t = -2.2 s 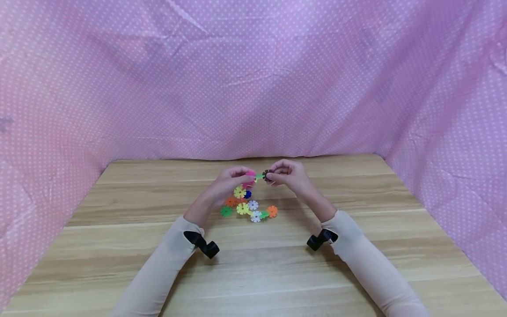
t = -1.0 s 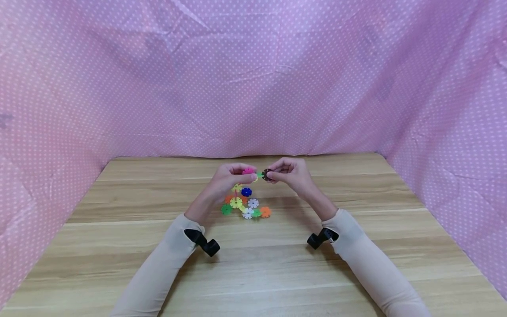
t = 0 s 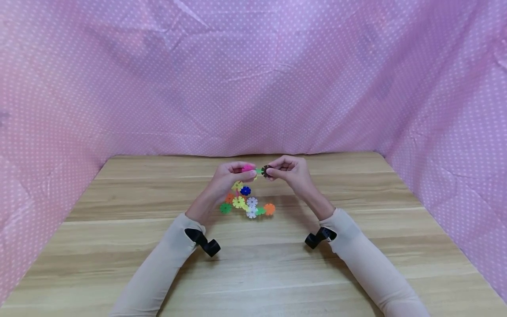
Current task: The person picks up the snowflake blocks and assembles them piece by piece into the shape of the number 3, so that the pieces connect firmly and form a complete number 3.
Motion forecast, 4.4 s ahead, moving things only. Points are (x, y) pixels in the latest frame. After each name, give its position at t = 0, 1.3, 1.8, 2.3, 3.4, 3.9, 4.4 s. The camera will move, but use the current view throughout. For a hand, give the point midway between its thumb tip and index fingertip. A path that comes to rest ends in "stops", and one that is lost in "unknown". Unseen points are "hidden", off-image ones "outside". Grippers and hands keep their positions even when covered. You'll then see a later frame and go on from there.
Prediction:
chain of multicolored snowflake blocks: (238, 187) (224, 187) (222, 190) (223, 190) (226, 183) stops
brown snowflake block: (266, 172) (254, 175) (251, 175) (251, 175) (255, 169) stops
white snowflake block: (252, 202) (252, 202) (251, 202) (258, 197) (264, 170) (262, 169) (260, 170)
left hand: (252, 170) (241, 174) (241, 174) (244, 174) (249, 167) stops
right hand: (267, 169) (258, 193) (250, 202) (256, 200) (264, 171) stops

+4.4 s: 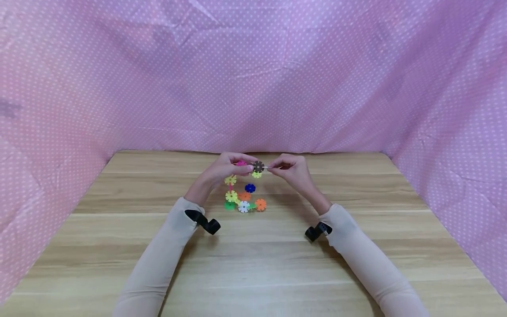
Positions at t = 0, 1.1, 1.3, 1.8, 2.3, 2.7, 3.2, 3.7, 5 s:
right hand: (267, 168) (274, 168) (279, 169) (275, 171) (277, 177) (276, 163) (278, 164) (275, 164) (274, 172)

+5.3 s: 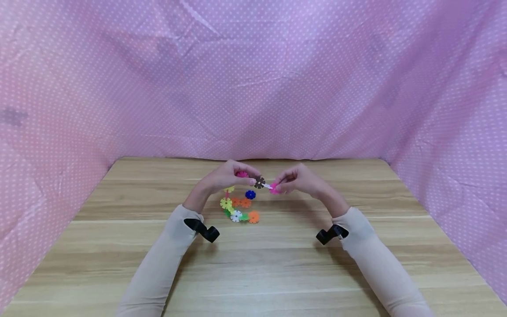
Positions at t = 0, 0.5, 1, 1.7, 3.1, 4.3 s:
chain of multicolored snowflake blocks: (229, 188) (225, 185) (233, 172) (222, 166) (225, 155) (238, 161)
brown snowflake block: (260, 182) (255, 182) (245, 179) (242, 179) (238, 179) (251, 186)
white snowflake block: (268, 186) (263, 188) (252, 186) (247, 184) (238, 187) (249, 195)
pink snowflake block: (275, 188) (269, 190) (259, 190) (252, 190) (238, 196) (247, 203)
orange snowflake block: (246, 203) (246, 203) (246, 203) (246, 203) (246, 203) (262, 190)
left hand: (255, 180) (240, 168) (232, 178) (239, 178) (234, 178) (246, 185)
right hand: (274, 188) (269, 192) (258, 192) (250, 194) (250, 199) (261, 191)

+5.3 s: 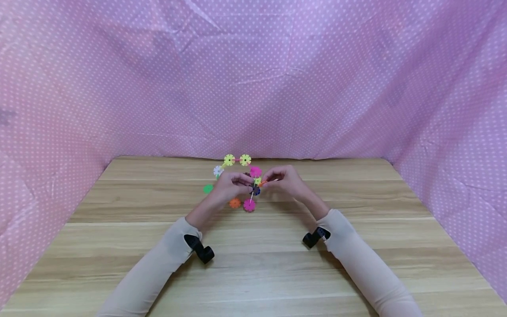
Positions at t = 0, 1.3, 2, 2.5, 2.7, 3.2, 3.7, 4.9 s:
chain of multicolored snowflake blocks: (246, 159) (249, 159) (247, 158) (240, 156) (239, 156) stops
brown snowflake block: (253, 188) (254, 189) (252, 188) (246, 185) stops
white snowflake block: (252, 197) (251, 199) (249, 197) (243, 195) stops
pink snowflake block: (250, 205) (248, 208) (246, 206) (240, 203) stops
orange snowflake block: (261, 184) (262, 187) (259, 186) (253, 185) stops
blue snowflake block: (256, 190) (256, 190) (256, 190) (256, 190) (256, 190) (256, 190) (255, 193) (264, 184)
left hand: (250, 187) (252, 188) (250, 186) (243, 184) stops
right hand: (261, 185) (261, 188) (259, 187) (262, 182) (261, 184) (255, 192) (253, 194) (263, 181)

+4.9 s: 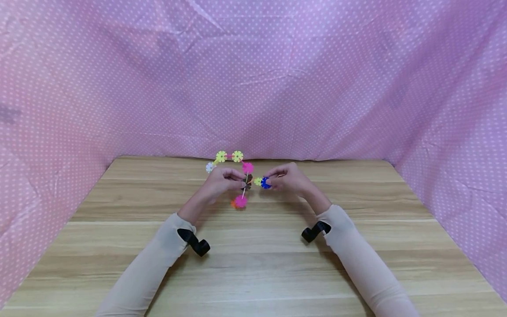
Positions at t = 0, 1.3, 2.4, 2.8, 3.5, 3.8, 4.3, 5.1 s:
chain of multicolored snowflake blocks: (238, 157) (240, 157) (248, 153) (248, 153) (245, 152) (246, 150) (248, 149) (243, 146)
blue snowflake block: (266, 183) (262, 179) (262, 180) (263, 179) (262, 177) (263, 176) (264, 175) (263, 171)
right hand: (264, 181) (262, 177) (262, 177) (262, 177) (262, 175) (263, 173) stops

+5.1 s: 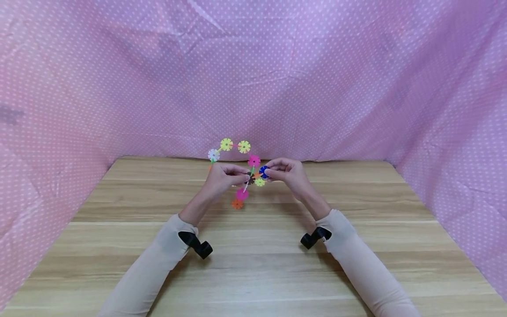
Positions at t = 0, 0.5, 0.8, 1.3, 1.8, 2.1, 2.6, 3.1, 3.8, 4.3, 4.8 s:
chain of multicolored snowflake blocks: (244, 147) (238, 157) (232, 168) (221, 191) (207, 197) (197, 196) (193, 193) (194, 194) (208, 194) (211, 194) (212, 195)
brown snowflake block: (250, 180) (250, 184) (248, 194) (248, 205) (239, 206) (228, 204) (224, 202) (225, 203) (237, 200) (240, 201) (242, 201)
white snowflake block: (246, 187) (249, 193) (249, 203) (252, 214) (244, 212) (235, 211) (230, 209) (230, 210) (243, 207) (247, 208) (248, 208)
pink snowflake block: (242, 195) (247, 201) (250, 212) (257, 222) (251, 218) (241, 217) (236, 215) (236, 217) (250, 212) (253, 213) (254, 213)
orange snowflake block: (257, 175) (257, 179) (254, 187) (250, 197) (239, 196) (229, 195) (225, 194) (226, 195) (238, 192) stops
blue snowflake block: (264, 172) (263, 175) (259, 181) (252, 188) (241, 186) (230, 185) (227, 184) (227, 185) (239, 182) (243, 183) (243, 183)
orange snowflake block: (237, 204) (237, 204) (237, 204) (237, 204) (237, 204) (237, 204) (237, 204) (237, 203) (249, 187) (252, 177) (251, 177)
left hand: (247, 176) (246, 183) (238, 184) (242, 182) (235, 186) (224, 184) (220, 182) (221, 183) (233, 180) (238, 180) (239, 181)
right hand: (264, 170) (263, 173) (259, 180) (253, 185) (242, 184) (241, 192) (235, 203) (234, 205) (249, 187) (250, 176) (249, 177)

